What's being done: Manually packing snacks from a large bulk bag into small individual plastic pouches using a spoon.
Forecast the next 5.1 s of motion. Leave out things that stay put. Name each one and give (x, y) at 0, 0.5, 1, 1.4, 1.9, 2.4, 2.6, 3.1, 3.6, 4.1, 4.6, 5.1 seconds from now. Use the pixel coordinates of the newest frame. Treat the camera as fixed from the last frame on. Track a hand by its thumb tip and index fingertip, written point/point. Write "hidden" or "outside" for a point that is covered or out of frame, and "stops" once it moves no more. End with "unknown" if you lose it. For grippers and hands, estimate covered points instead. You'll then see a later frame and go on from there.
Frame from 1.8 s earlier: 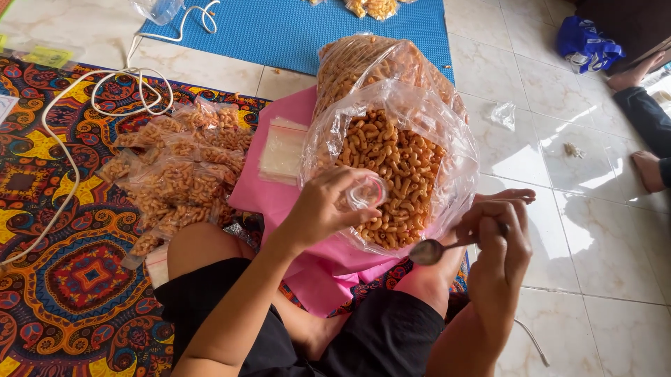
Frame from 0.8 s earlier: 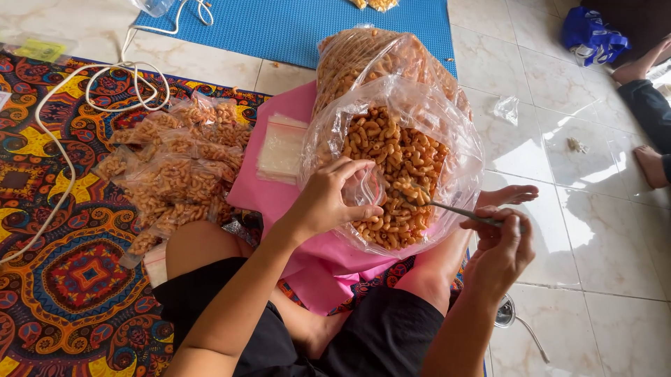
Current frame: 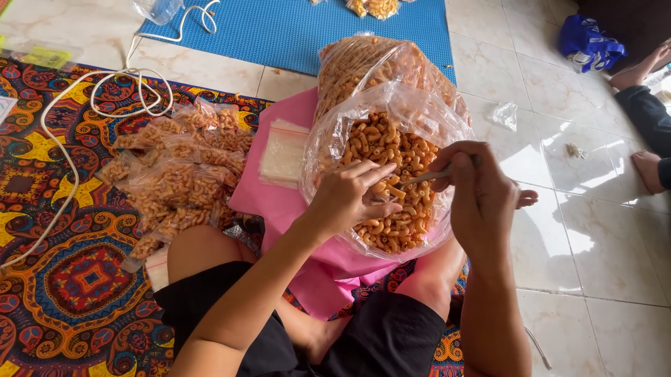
metal spoon: (428, 177) (439, 171) (469, 194) (442, 199) (434, 191) (456, 188) (442, 184) (432, 168) (422, 180) (459, 195) (429, 204) (436, 196)
small clear zip pouch: (380, 192) (376, 185) (370, 177) (370, 185) (360, 180) (373, 181) (375, 182) (377, 184) (375, 185) (366, 180) stops
left hand: (396, 206)/(392, 164) (397, 193)/(393, 148) (386, 190)/(385, 143) (381, 203)/(384, 160) (379, 196)/(376, 158) (379, 198)/(381, 154) (385, 195)/(387, 154) (382, 195)/(391, 146) (391, 195)/(393, 145) (381, 185)/(377, 140) (375, 191)/(372, 149) (375, 192)/(368, 152)
right hand: (462, 154)/(439, 162) (495, 158)/(481, 153) (540, 197)/(530, 191) (511, 204)/(489, 209) (496, 201)/(474, 202) (538, 198)/(515, 197) (508, 176)/(490, 174) (471, 139)/(452, 141) (459, 159)/(441, 161) (566, 195)/(531, 195) (498, 211)/(474, 212) (507, 213)/(484, 208)

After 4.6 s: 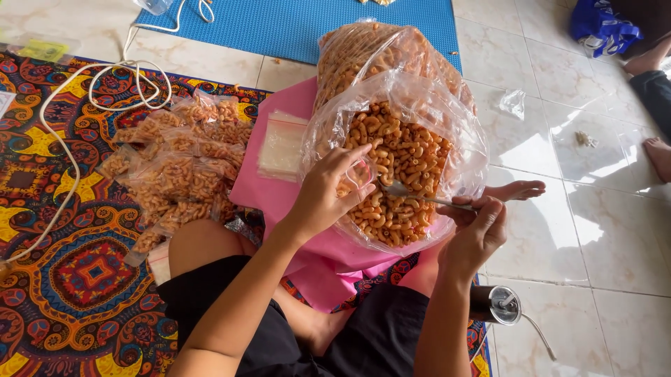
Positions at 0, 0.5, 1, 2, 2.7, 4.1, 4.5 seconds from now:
metal spoon: (430, 199) (437, 190) (423, 172) (435, 198) (444, 190) (413, 174) (464, 165)
small clear zip pouch: (358, 175) (360, 176) (375, 177) (351, 173) (363, 184) (377, 186) (374, 185)
left hand: (375, 187)/(371, 144) (374, 187)/(367, 147) (384, 194)/(385, 144) (373, 184)/(363, 136) (378, 193)/(370, 167) (404, 199)/(396, 170) (396, 207)/(403, 140)
right hand: (501, 205)/(476, 206) (510, 206)/(487, 202) (475, 141)/(454, 147) (510, 198)/(485, 201) (521, 200)/(495, 197) (455, 156)/(438, 163) (575, 192)/(548, 191)

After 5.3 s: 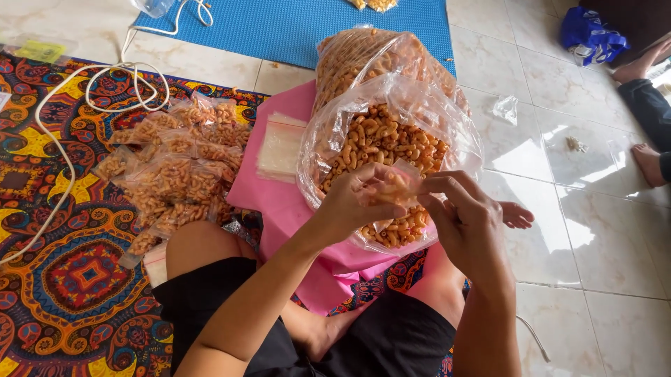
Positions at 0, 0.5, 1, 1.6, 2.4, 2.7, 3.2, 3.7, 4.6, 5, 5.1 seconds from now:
metal spoon: hidden hidden (445, 264) (421, 270) (456, 324) (455, 333) (478, 374) (526, 367) (626, 365) outside outside
small clear zip pouch: (394, 188) (397, 198) (398, 208) (378, 225) (168, 181) hidden hidden hidden hidden hidden hidden
left hand: (403, 214)/(400, 180) (410, 202)/(420, 185) (404, 201)/(412, 200) (391, 233)/(393, 222) (180, 183)/(157, 168) (319, 319)/(313, 316) (299, 373)/(293, 369) outside (177, 354)/(176, 329) (130, 334)/(138, 317) (119, 333)/(125, 317)
right hand: (424, 194)/(420, 193) (414, 208)/(413, 202) (419, 209)/(427, 206) (403, 236)/(406, 235) (471, 294)/(462, 279) (464, 297)/(457, 289) (495, 333)/(485, 330) (556, 347)/(529, 323) (476, 227)/(495, 229) (398, 293)/(390, 276) (439, 297)/(432, 278)

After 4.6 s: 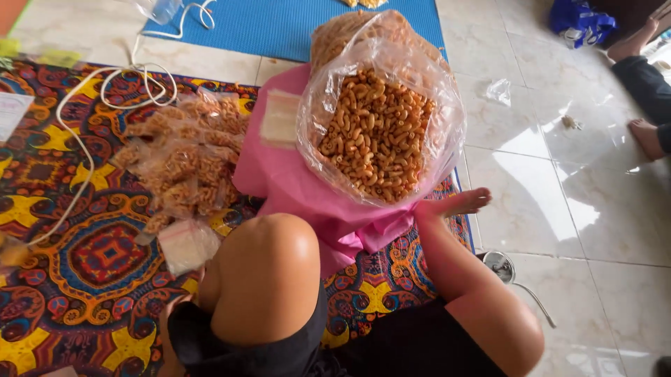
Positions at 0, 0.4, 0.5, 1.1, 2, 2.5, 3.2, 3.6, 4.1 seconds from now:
metal spoon: (611, 278) (659, 273) (655, 265) (530, 220) (442, 257) (410, 271) (394, 256) (409, 255) (384, 237)
small clear zip pouch: hidden hidden hidden hidden (278, 120) (278, 120) (282, 121) (260, 112) (336, 229)
left hand: (200, 334)/(198, 311) (157, 317)/(163, 302) (147, 318)/(151, 303) (119, 328)/(97, 320) (271, 117)/(259, 118) (267, 115)/(261, 123) (274, 108)/(270, 108) (250, 104)/(255, 106) (334, 210)/(333, 206)
right hand: (470, 190)/(490, 191) (397, 247)/(391, 240) (435, 248)/(431, 237) (570, 201)/(544, 189) (481, 261)/(459, 260) (435, 245)/(416, 241) (423, 232)/(403, 225) (448, 229)/(423, 234) (353, 231)/(357, 226)

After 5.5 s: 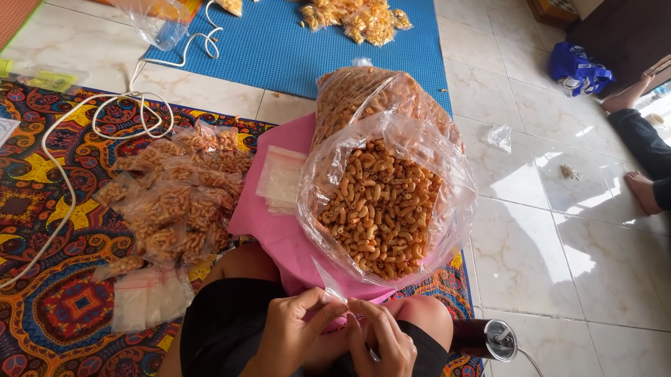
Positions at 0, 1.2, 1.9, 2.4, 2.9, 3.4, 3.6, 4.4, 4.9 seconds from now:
metal spoon: hidden (358, 336) (410, 351) (387, 346) (450, 283) (460, 246) (442, 234) (413, 225) (445, 209)
small clear zip pouch: (335, 295) (344, 301) (356, 345) (356, 336) (341, 287) (327, 267) (334, 260) (333, 242) (346, 229)
left hand: (344, 314)/(340, 311) (344, 324)/(345, 312) (318, 304)/(345, 303) (359, 328)/(369, 327) (335, 279)/(355, 265) (326, 257)/(344, 252) (330, 246)/(352, 246) (327, 222)/(345, 217) (346, 202)/(360, 204)
right hand: (352, 321)/(353, 304) (363, 337)/(347, 304) (364, 361)/(356, 330) (376, 345)/(374, 345) (478, 289)/(454, 283) (495, 261)/(488, 255) (476, 253)/(470, 245) (454, 241)/(443, 239) (509, 213)/(502, 205)

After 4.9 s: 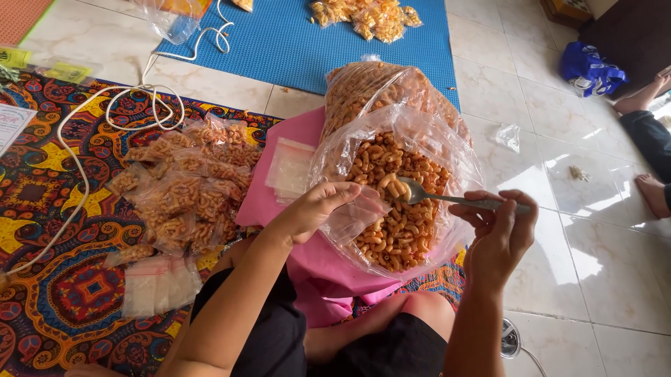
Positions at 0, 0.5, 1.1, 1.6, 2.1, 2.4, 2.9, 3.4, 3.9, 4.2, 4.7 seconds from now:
metal spoon: (453, 199) (426, 182) (450, 231) (428, 219) (467, 210) (448, 192) (431, 187) (448, 193) (449, 202) (447, 200) (448, 247)
small clear zip pouch: (354, 216) (370, 208) (360, 204) (358, 212) (359, 215) (366, 214) (377, 206) (372, 209) (369, 215) (372, 219) (352, 203)
left hand: (356, 189)/(369, 192) (381, 179)/(394, 183) (358, 181)/(376, 184) (358, 183)/(374, 188) (367, 188)/(378, 195) (369, 187)/(379, 200) (384, 174)/(394, 192) (377, 182)/(388, 192) (370, 184)/(382, 192) (374, 187)/(389, 197) (347, 178)/(369, 180)
right hand: (516, 203)/(509, 196) (462, 167)/(447, 163) (496, 236)/(488, 236) (450, 231)/(438, 228) (528, 213)/(522, 201) (502, 184)/(491, 171) (466, 179)/(456, 168) (508, 196)/(497, 180) (504, 205)/(495, 190) (505, 205)/(494, 191) (525, 248)/(508, 239)

